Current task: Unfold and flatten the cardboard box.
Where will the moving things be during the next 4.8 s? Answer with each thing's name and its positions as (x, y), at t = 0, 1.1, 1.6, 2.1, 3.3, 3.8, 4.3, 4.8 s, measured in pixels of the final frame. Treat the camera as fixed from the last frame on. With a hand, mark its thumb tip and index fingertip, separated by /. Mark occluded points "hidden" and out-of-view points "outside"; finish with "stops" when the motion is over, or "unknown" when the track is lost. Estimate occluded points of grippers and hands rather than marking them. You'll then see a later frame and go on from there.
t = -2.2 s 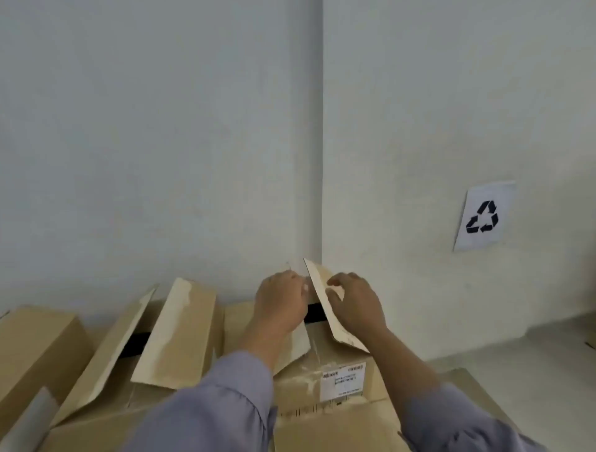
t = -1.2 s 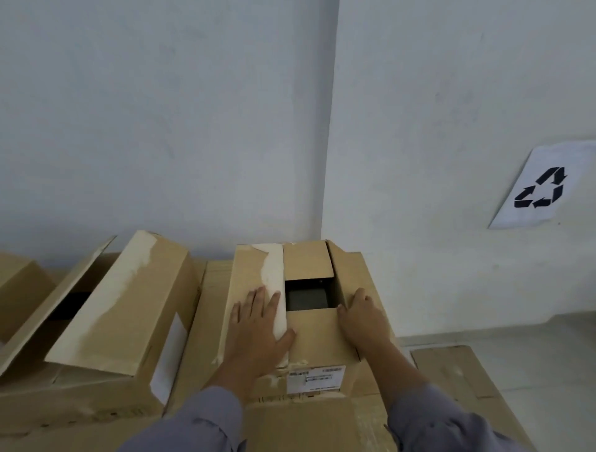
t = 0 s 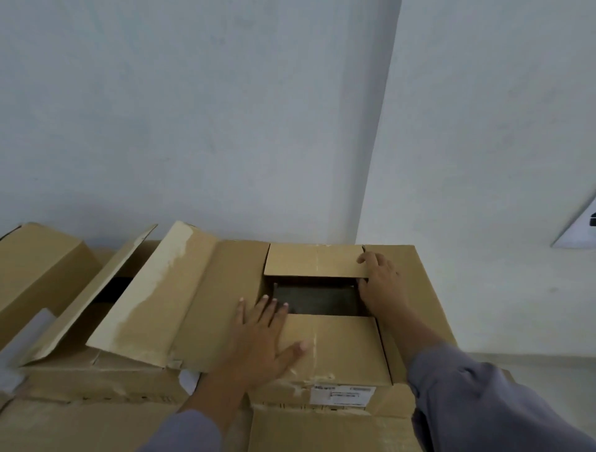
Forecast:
cardboard box with barcode shipping label: (321, 331) (333, 331) (340, 339) (334, 349) (341, 349) (340, 378) (335, 370) (335, 364)
left hand: (306, 341)/(288, 297) (284, 319)/(238, 280) (275, 310)/(248, 299) (273, 322)/(250, 289) (248, 378)/(227, 375) (314, 403)/(300, 369) (332, 403)/(324, 369) (332, 340)/(327, 316)
right hand: (361, 277)/(359, 261) (452, 247)/(431, 237) (462, 276)/(447, 258) (481, 320)/(470, 294) (449, 407)/(450, 429) (364, 410)/(386, 383) (346, 399)/(357, 372) (344, 333)/(347, 320)

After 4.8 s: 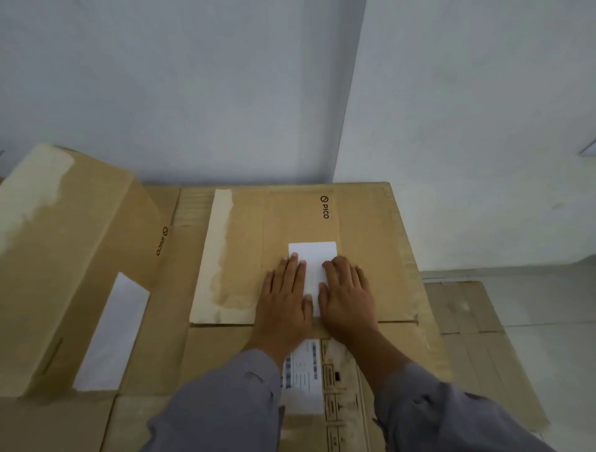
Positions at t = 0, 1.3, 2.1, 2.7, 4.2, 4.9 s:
cardboard box with barcode shipping label: (312, 322) (301, 298) (322, 442) outside outside outside
left hand: (307, 295)/(300, 264) (277, 249)/(257, 222) (206, 350)/(183, 362) (243, 427)/(223, 423) outside outside
right hand: (323, 284)/(326, 265) (341, 239)/(357, 219) (414, 338)/(437, 343) outside outside outside

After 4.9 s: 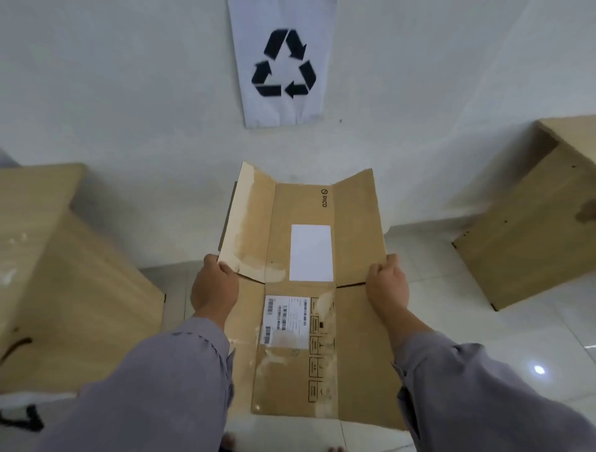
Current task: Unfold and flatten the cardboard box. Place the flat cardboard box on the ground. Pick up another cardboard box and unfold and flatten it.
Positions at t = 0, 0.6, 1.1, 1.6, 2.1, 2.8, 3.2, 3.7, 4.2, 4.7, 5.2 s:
cardboard box with barcode shipping label: (301, 289) (296, 322) (290, 325) (289, 316) (289, 316) (284, 316) (284, 316) (284, 316) (284, 316) (284, 316) hidden
left hand: (218, 262)/(215, 260) (244, 316)/(241, 317) (253, 324)/(248, 326) (254, 323)/(245, 323) (276, 330)/(254, 322) (287, 328)/(283, 325) (295, 325)/(290, 320) (251, 344)/(244, 332) outside outside outside
right hand: (382, 268)/(381, 268) (346, 302)/(347, 300) (328, 313)/(330, 309) (326, 312)/(329, 303) (310, 318)/(319, 304) (313, 321)/(314, 317) (318, 318)/(318, 312) (287, 312)/(285, 301) (72, 362)/(89, 340) outside outside

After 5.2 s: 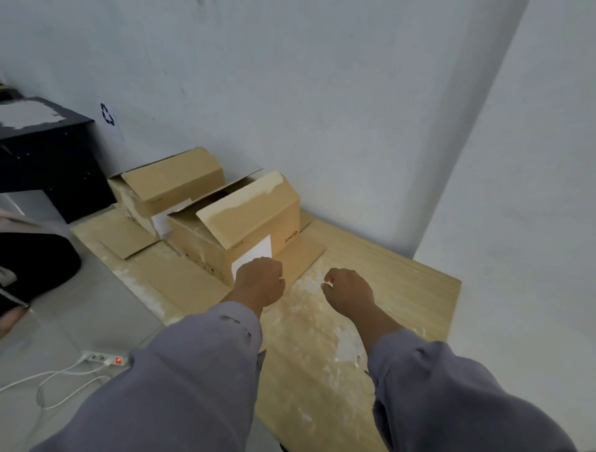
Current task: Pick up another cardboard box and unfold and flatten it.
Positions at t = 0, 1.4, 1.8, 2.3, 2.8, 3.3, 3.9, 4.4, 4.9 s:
cardboard box with blank white label and handling symbols: (237, 228) (266, 251) (260, 248) (255, 245) (257, 254) (257, 248) (267, 242) (277, 252) (293, 229)
left hand: (283, 274)/(279, 270) (236, 208)/(228, 193) (219, 182)/(221, 183) (207, 189)/(200, 170) (215, 194)/(212, 183) (224, 207)/(230, 205) (221, 185)/(212, 172) (229, 190)/(214, 189) (226, 163)/(209, 171)
right hand: (325, 279)/(326, 276) (273, 192)/(285, 196) (270, 221)/(281, 215) (267, 214)/(282, 215) (238, 198)/(247, 182) (263, 161)/(267, 167) (314, 192)/(307, 193) (328, 226)/(327, 218) (281, 254)/(306, 262)

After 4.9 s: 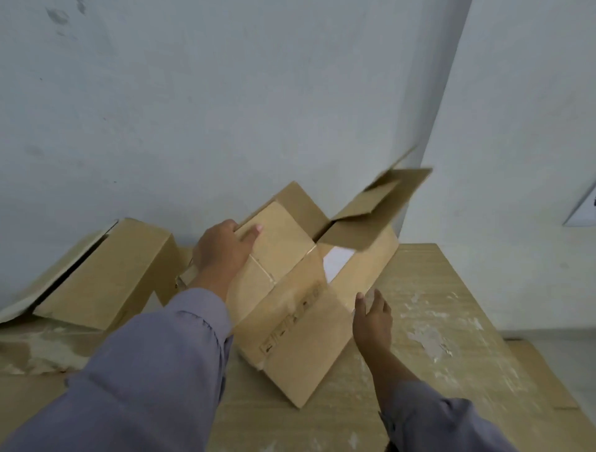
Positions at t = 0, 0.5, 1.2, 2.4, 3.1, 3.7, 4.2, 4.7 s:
cardboard box with blank white label and handling symbols: (312, 266) (321, 240) (301, 301) (277, 342) (282, 341) stops
left hand: (259, 224)/(236, 243) (232, 247)/(235, 275) (215, 309)/(206, 328) (269, 372)/(267, 344) (288, 332)/(277, 305) (281, 294)/(279, 282) (287, 277)/(281, 264) (250, 310)/(231, 300)
right hand: (360, 294)/(378, 290) (360, 307)/(350, 317) (370, 348)/(391, 357) (286, 373)/(299, 346) (290, 324)/(301, 302) (304, 290)/(311, 282) (301, 279)/(312, 264) (325, 303)/(346, 291)

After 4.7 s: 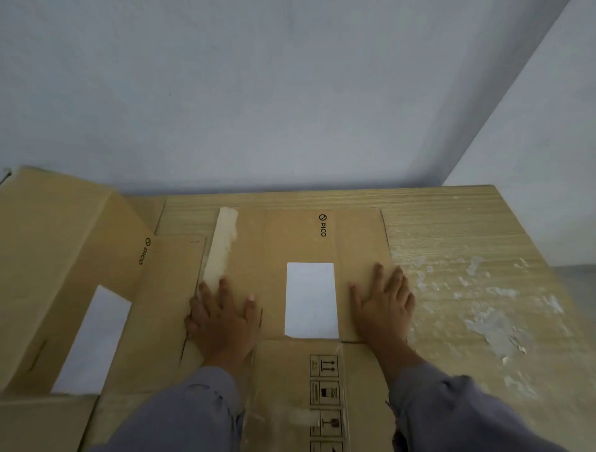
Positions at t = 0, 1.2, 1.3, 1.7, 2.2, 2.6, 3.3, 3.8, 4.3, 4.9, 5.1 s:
cardboard box with blank white label and handling symbols: (300, 340) (359, 413) (388, 417) outside outside outside outside outside outside (559, 366) (555, 362)
left hand: (250, 298)/(222, 281) (244, 337)/(232, 342) (271, 330)/(255, 333) (497, 360)/(457, 355) outside outside outside outside (576, 352)/(563, 344) (517, 358)/(506, 355) (511, 357)/(500, 353)
right hand: (355, 284)/(381, 264) (491, 384)/(504, 393) (537, 400)/(548, 409) outside outside outside outside outside outside outside outside

